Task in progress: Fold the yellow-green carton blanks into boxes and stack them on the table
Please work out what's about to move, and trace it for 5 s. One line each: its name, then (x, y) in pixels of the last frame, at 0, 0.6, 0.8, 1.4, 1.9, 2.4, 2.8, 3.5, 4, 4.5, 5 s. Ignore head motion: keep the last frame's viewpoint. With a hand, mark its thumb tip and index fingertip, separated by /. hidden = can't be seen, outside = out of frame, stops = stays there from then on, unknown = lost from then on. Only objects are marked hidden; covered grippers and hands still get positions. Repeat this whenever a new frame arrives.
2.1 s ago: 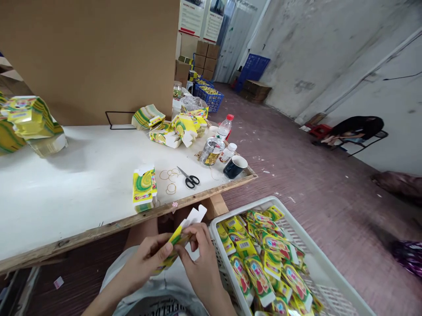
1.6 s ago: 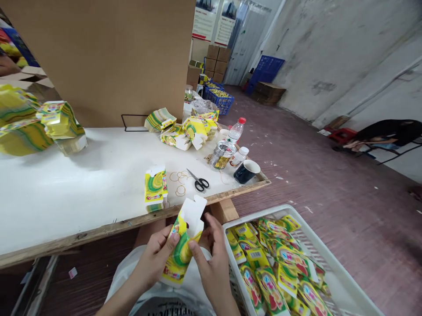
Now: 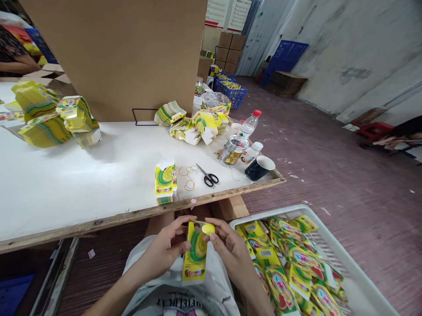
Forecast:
yellow-green carton: (196, 250) (199, 255) (205, 257) hidden hidden hidden hidden hidden hidden hidden hidden
yellow-green carton: (166, 178) (166, 178) (166, 178) (167, 177) (202, 201) (195, 224) (192, 244) (201, 237) (203, 256) (200, 241) (199, 249)
left hand: (194, 243)/(198, 221) (199, 242)/(200, 221) (206, 248)/(210, 227) (173, 203)/(171, 183) (177, 233)/(194, 227) (193, 231)/(200, 222) (191, 234)/(199, 238) (197, 235)/(196, 208) (201, 249)/(203, 219) (195, 240)/(201, 219) (197, 240)/(201, 215)
right hand: (209, 230)/(204, 221) (204, 231)/(203, 223) (212, 230)/(206, 226) (247, 229)/(244, 223) (214, 216)/(203, 211) (201, 234)/(209, 206) (201, 236)/(202, 231) (210, 230)/(210, 213) (220, 227)/(214, 224) (203, 240)/(204, 217) (205, 235)/(204, 217)

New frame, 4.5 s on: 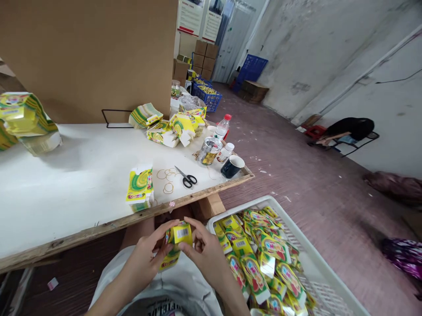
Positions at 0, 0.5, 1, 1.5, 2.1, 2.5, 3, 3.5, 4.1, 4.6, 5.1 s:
yellow-green carton: (176, 243) (175, 251) (270, 221) hidden hidden hidden hidden hidden hidden hidden hidden
yellow-green carton: (140, 183) (140, 183) (140, 183) (138, 179) (174, 226) (170, 234) (169, 258) (164, 252) (175, 233) (176, 266) (179, 249)
left hand: (172, 243)/(179, 221) (174, 242)/(178, 217) (152, 206)/(149, 186) (135, 203)/(141, 192) (169, 239)/(176, 225) (172, 247)/(180, 238) (170, 251)/(182, 243) unknown
right hand: (181, 242)/(182, 219) (182, 237)/(182, 218) (260, 214)/(263, 208) (202, 219)/(195, 217) (181, 238)/(183, 212) (182, 249)/(177, 220) (181, 238)/(179, 239) (173, 250)/(170, 241) (183, 233)/(180, 234) (188, 237)/(184, 250) (185, 238)/(183, 224)

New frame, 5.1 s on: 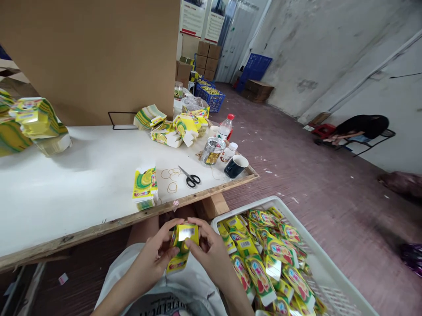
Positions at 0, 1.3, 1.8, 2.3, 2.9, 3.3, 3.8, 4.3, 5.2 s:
yellow-green carton: (145, 181) (147, 187) (146, 186) (146, 181) (168, 231) (178, 230) (189, 229) (184, 235) (178, 262)
left hand: (181, 246)/(183, 222) (145, 199)/(142, 183) (147, 200)/(146, 186) (139, 196)/(143, 188) (144, 230)/(157, 223) (154, 228)/(166, 223) (169, 237)/(183, 232) (180, 241)/(185, 229) (181, 247)/(189, 247)
right hand: (189, 236)/(187, 222) (271, 207)/(276, 206) unknown

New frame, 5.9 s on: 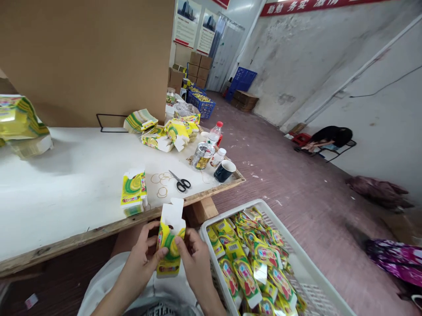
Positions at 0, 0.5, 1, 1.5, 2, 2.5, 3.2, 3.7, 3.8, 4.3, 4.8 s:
yellow-green carton: (171, 242) (169, 269) (168, 251) (170, 253) (242, 230) (238, 227) stops
yellow-green carton: (134, 187) (134, 187) (134, 187) (134, 187) (135, 189) (129, 180) (170, 220) (169, 230) (173, 234) (164, 252) (175, 234)
left hand: (168, 243)/(166, 224) (168, 267)/(171, 244) (169, 248)/(171, 225) (172, 251)/(175, 225) (139, 205)/(133, 182) (122, 207)/(130, 193) (166, 232)/(170, 220) (168, 239)/(176, 229) (169, 240)/(176, 234) (167, 236)/(174, 241) (171, 233)/(168, 211)
right hand: (177, 237)/(176, 235) (180, 238)/(177, 249) (183, 232)/(176, 227) (177, 233)/(173, 222) (237, 226)/(241, 224) (188, 220)/(181, 219) (177, 228)/(186, 209) (177, 234)/(178, 213) (179, 235)/(178, 219) (174, 237)/(175, 228) (180, 228)/(182, 220)

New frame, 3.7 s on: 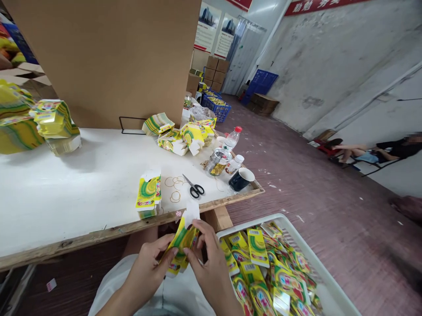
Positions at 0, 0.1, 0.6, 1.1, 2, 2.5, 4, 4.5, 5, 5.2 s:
yellow-green carton: (183, 240) (186, 244) (177, 264) (189, 244) (186, 254) (193, 265) (242, 250) stops
yellow-green carton: (149, 190) (149, 190) (149, 190) (149, 190) (149, 190) (149, 190) (184, 246) (184, 273) (189, 249) (190, 254)
left hand: (182, 249)/(189, 239) (183, 252)/(190, 245) (182, 248)/(188, 254) (185, 244)/(182, 219) (185, 251)/(189, 229) (190, 260)/(194, 233) (185, 253)/(191, 241) (183, 255)/(189, 251) (190, 251)/(186, 231) (187, 255)/(184, 224)
right hand: (191, 245)/(193, 223) (193, 247)/(193, 229) (188, 249)/(190, 239) (195, 239)/(196, 231) (196, 241)/(192, 228) (203, 242)/(199, 231) (191, 256)/(191, 229) (191, 257)/(193, 248) (196, 244)/(195, 240) (201, 247)/(202, 229)

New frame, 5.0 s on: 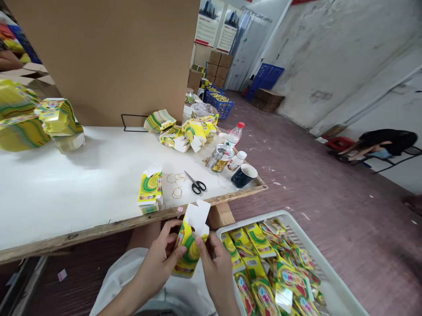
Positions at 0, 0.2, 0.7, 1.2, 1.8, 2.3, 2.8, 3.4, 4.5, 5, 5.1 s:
yellow-green carton: (190, 242) (190, 247) (190, 263) (188, 258) (240, 255) hidden hidden hidden hidden hidden hidden
yellow-green carton: (150, 185) (150, 185) (150, 185) (150, 185) (149, 187) (176, 215) (170, 232) (169, 247) (178, 250) stops
left hand: (191, 245)/(187, 225) (188, 248)/(185, 219) (191, 262)/(192, 225) (188, 254)/(192, 226) (151, 205)/(154, 189) (166, 256)/(180, 247) (175, 239)/(181, 232) (174, 236)/(182, 236) (180, 249)/(183, 227) (179, 249)/(185, 223) (180, 249)/(185, 223)
right hand: (197, 238)/(197, 235) (202, 241)/(203, 224) (206, 236)/(200, 228) (193, 240)/(194, 229) (246, 238)/(242, 231) (188, 226)/(184, 224) (183, 240)/(178, 219) (185, 240)/(187, 226) (199, 229)/(190, 227) (189, 236)/(188, 222) (189, 235)/(188, 224)

